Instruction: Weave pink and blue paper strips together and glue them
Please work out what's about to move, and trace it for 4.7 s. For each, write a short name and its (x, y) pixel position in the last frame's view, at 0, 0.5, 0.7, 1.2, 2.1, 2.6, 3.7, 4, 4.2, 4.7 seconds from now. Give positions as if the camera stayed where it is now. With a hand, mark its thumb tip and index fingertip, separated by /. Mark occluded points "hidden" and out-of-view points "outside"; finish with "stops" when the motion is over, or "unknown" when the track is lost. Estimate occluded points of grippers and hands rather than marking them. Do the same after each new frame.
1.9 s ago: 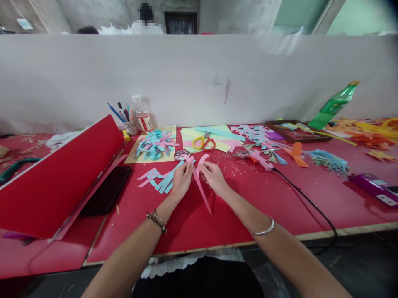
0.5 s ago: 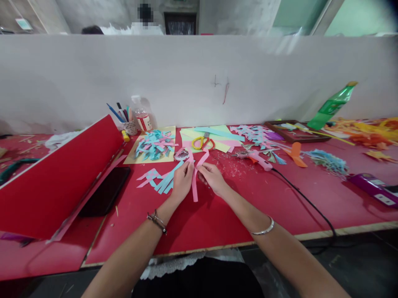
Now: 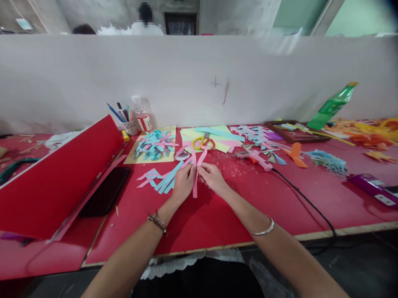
pink paper strip: (198, 166) (200, 165) (200, 165) (202, 163) (199, 162) (202, 160) (199, 159) stops

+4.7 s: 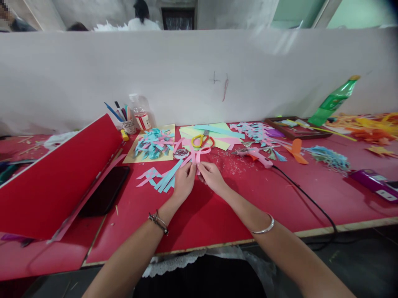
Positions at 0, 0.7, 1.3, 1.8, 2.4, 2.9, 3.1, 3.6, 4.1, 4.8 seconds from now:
pink paper strip: (199, 156) (200, 155) (202, 154) (212, 151) (213, 147) (246, 124) (227, 135) (189, 174) (174, 194) (195, 176)
pink paper strip: hidden hidden hidden (190, 156) (199, 161) stops
left hand: (195, 164)/(194, 174) (195, 162)/(195, 172) (197, 163)/(196, 173) (193, 162)/(192, 173) (200, 189)/(197, 197) (236, 176)/(230, 139) (234, 175)/(233, 164) (174, 148)/(181, 143) (186, 162)/(191, 173) (186, 181)/(185, 192)
right hand: (197, 163)/(200, 175) (197, 163)/(200, 175) (198, 162)/(200, 172) (207, 157)/(209, 167) (211, 148)/(212, 157) (263, 134)/(260, 165) (275, 129)/(260, 162) (198, 188)/(207, 199) (194, 171)/(189, 159) (207, 170)/(205, 170)

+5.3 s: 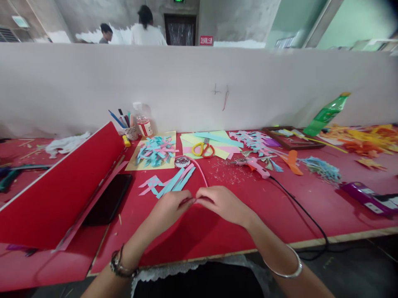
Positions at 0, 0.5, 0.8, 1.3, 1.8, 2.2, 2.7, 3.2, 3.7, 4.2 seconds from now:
pink paper strip: (195, 199) (193, 197) (193, 198) (195, 199) (194, 198) (194, 197) (192, 196) (191, 196) (192, 192) (190, 184)
left hand: (193, 200)/(190, 207) (184, 199)/(184, 207) (190, 200)/(190, 204) (191, 200)/(193, 203) (188, 199)/(190, 201) (187, 201)/(189, 198) (185, 197)/(186, 200) (182, 196)/(182, 201) (174, 194)/(177, 198) (160, 191)/(162, 193)
right hand: (199, 201)/(197, 202) (203, 197)/(203, 200) (200, 199)/(202, 204) (199, 199)/(208, 204) (201, 201)/(201, 204) (202, 200)/(203, 205) (201, 200)/(202, 204) (202, 199)/(201, 203) (211, 195)/(211, 200) (220, 181)/(214, 186)

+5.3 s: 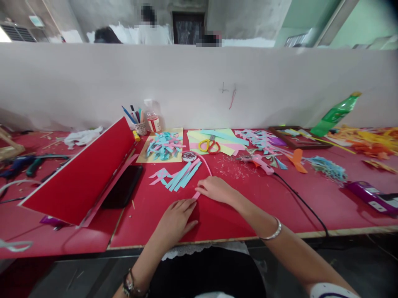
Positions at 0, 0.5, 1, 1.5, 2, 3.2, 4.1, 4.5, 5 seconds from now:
pink paper strip: (196, 196) (192, 187) (190, 192) (188, 198) (185, 206) stops
pink paper strip: (206, 165) (204, 162) (237, 155) (222, 185) (208, 200) (209, 203) stops
left hand: (195, 220)/(197, 202) (194, 209)/(198, 192) (201, 175)/(203, 159) (198, 190)/(199, 199) (198, 192)/(197, 203) (203, 203)/(204, 205) (203, 202)/(203, 204) stops
right hand: (198, 185)/(201, 187) (210, 169)/(208, 172) (233, 161)/(231, 164) (248, 164)/(245, 173) (215, 192)/(216, 197) (211, 203)/(215, 208) (209, 206)/(206, 196) (206, 207)/(207, 212) (209, 206)/(205, 209)

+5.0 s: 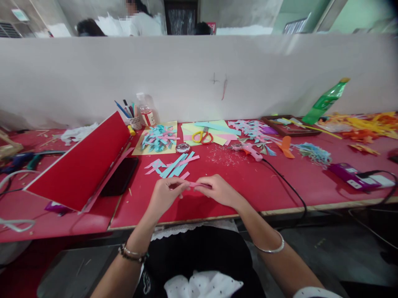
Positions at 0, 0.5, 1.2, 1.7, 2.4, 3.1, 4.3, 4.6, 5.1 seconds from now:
pink paper strip: (185, 175) (185, 175) (185, 175) (185, 175) (185, 175) (177, 181) (194, 162) stops
pink paper strip: (193, 184) (195, 182) (193, 178) (195, 179) (194, 191) (173, 179) (168, 178) (176, 186) (178, 177)
light blue paper strips: (178, 166) (178, 166) (178, 166) (178, 166) (178, 166) (178, 166) (178, 166) (181, 161) (216, 141)
left hand: (189, 184)/(191, 186) (175, 181)/(175, 184) (170, 180)/(171, 184) (170, 181)/(170, 185) (192, 194)/(191, 204) (167, 190)/(171, 198) (165, 178)/(174, 178) (170, 173)/(175, 174) (178, 156)/(180, 159)
right hand: (196, 188)/(194, 192) (210, 183)/(209, 186) (214, 176)/(212, 180) (219, 178)/(222, 187) (196, 189)/(203, 195) (184, 195)/(177, 183) (184, 159)/(180, 157) (186, 153)/(186, 151) (220, 130)/(225, 137)

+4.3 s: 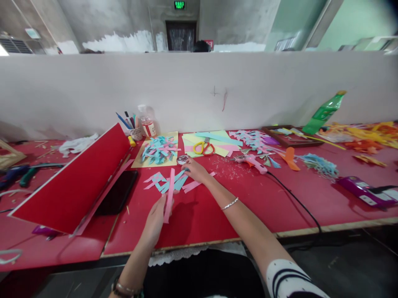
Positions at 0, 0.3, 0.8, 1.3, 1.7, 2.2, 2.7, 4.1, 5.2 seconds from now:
pink paper strip: (170, 195) (178, 203) (180, 193) (185, 195) (184, 179) (175, 167) (180, 175) (197, 182) (191, 177)
light blue paper strips: (180, 179) (182, 174) (219, 154) (209, 163) (204, 167) (199, 172) (209, 170) (206, 168) (201, 186)
left hand: (166, 195)/(176, 194) (172, 189)/(177, 189) (180, 170)/(182, 173) (185, 171)/(183, 175) (172, 165)/(172, 162) (159, 163)/(157, 160) (166, 168)/(162, 168) (192, 177)/(191, 176) (194, 182)/(194, 179)
right hand: (185, 172)/(182, 169) (188, 165)/(188, 163) (224, 143)/(229, 150) (221, 157)/(223, 165) (215, 163)/(216, 171) (206, 171)/(207, 174) (224, 158)/(223, 157) (220, 158)/(210, 161) (200, 174)/(194, 179)

